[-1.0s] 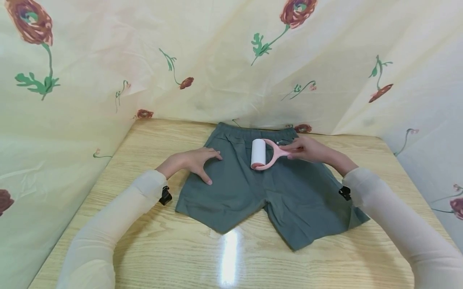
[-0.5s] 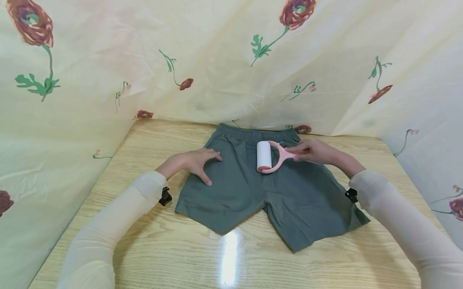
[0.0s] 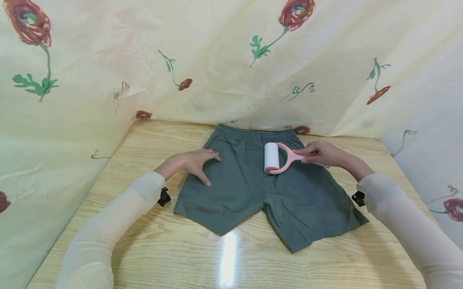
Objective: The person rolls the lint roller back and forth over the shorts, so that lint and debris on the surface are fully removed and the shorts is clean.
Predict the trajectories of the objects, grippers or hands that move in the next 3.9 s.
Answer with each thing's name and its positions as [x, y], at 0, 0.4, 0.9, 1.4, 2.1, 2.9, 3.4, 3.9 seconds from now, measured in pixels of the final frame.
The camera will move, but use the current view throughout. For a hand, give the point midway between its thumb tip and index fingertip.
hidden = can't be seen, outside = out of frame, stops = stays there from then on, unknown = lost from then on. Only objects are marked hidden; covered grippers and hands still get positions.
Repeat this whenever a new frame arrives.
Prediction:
pink lint roller with white roll: [292, 157] [300, 158] [306, 159] [321, 163] [327, 165] [346, 147] [355, 150] [355, 153]
right hand: [305, 157] [315, 159] [321, 161] [336, 164] [344, 166] [362, 153] [370, 156] [370, 160]

